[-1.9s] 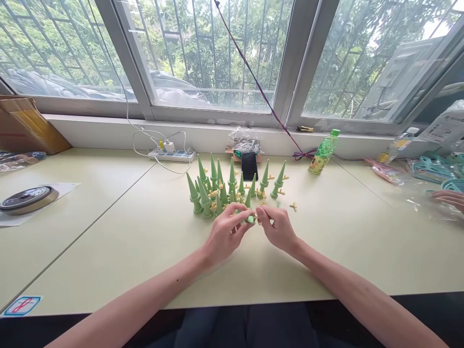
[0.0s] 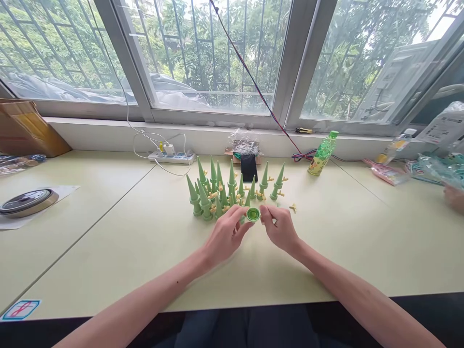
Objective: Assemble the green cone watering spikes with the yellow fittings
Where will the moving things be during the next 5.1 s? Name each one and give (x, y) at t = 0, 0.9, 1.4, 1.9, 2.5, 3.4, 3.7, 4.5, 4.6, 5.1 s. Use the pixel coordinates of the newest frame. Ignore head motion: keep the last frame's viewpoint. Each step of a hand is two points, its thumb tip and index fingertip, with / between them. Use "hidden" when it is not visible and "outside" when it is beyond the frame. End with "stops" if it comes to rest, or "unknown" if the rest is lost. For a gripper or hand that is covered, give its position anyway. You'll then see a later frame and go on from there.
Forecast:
left hand: (251, 221)/(254, 218) (253, 224)/(252, 235) (250, 232)/(246, 235) (246, 228)/(251, 227) (249, 217)/(248, 225) (251, 217)/(248, 232) (251, 217)/(248, 233) (251, 218)/(239, 234) stops
right hand: (262, 206)/(269, 224) (259, 212)/(269, 228) (257, 214)/(268, 227) (256, 212)/(267, 226) (255, 214)/(263, 228) (255, 218)/(265, 231) stops

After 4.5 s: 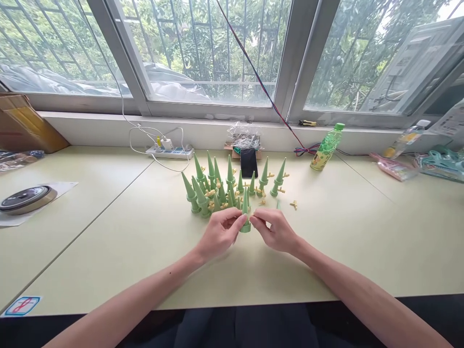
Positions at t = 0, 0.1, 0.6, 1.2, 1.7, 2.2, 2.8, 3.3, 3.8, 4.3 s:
left hand: (249, 216)/(237, 232) (248, 218)/(236, 232) (249, 218)/(239, 232) (250, 217)/(245, 233) (251, 220)/(253, 220) (251, 221)/(252, 221) (250, 221)/(250, 221) (249, 225)/(247, 223) (250, 222)/(244, 209) (250, 222)/(245, 213)
right hand: (252, 218)/(267, 229) (252, 217)/(267, 229) (252, 218)/(267, 228) (251, 221)/(268, 229) (253, 223)/(269, 233) (253, 225)/(267, 236) (255, 217)/(268, 229) (269, 197)/(265, 199) (266, 202)/(261, 202) (267, 206)/(264, 209)

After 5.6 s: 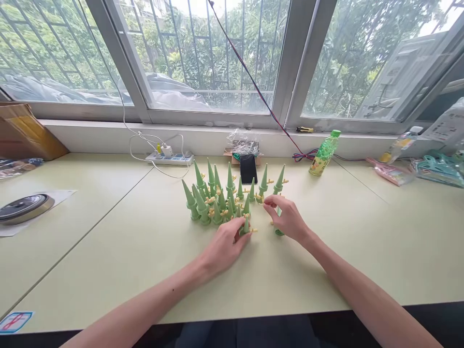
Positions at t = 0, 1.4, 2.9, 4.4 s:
green cone watering spike: (245, 223) (235, 219) (237, 220) (238, 222)
yellow valve fitting: (253, 230) (247, 218) (249, 222) (248, 223)
left hand: (249, 234)/(248, 234) (244, 221)/(241, 222) (246, 224)/(243, 225) (246, 226)/(243, 228)
right hand: (266, 205)/(265, 209) (258, 218)/(250, 220) (253, 225)/(248, 224) (252, 223)/(252, 229)

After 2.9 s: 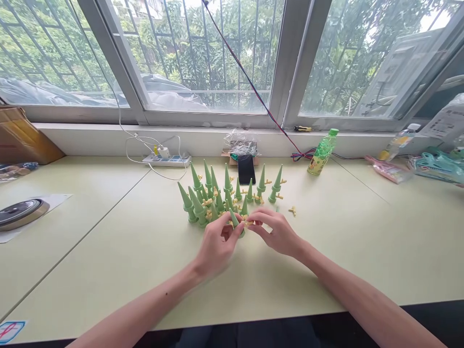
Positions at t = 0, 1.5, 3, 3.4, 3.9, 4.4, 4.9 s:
right hand: (251, 226)/(246, 226) (251, 225)/(250, 231) (250, 225)/(249, 231) (250, 227)/(247, 226) (251, 224)/(253, 233) (251, 226)/(246, 230) (252, 226)/(245, 227)

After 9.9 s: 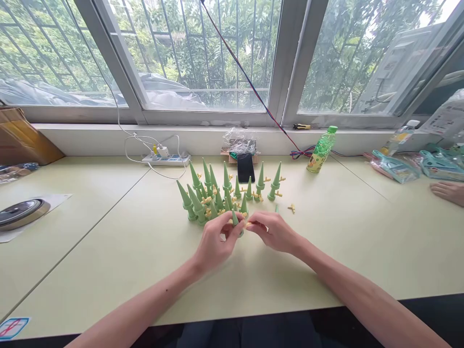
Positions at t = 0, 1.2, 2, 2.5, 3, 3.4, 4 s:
green cone watering spike: (236, 221) (236, 226) (237, 225) (236, 221) (241, 226) (244, 229) (262, 205)
left hand: (243, 227)/(243, 227) (243, 217)/(241, 221) (244, 224)/(241, 225) (242, 225)/(241, 228) (246, 228)/(251, 228) (247, 232)/(251, 233) (243, 227)/(245, 227)
right hand: (248, 225)/(251, 232) (249, 227)/(252, 231) (249, 228)/(255, 235) (248, 229)/(257, 236) (243, 234)/(249, 236) (245, 235)/(252, 238) (260, 210)/(267, 213)

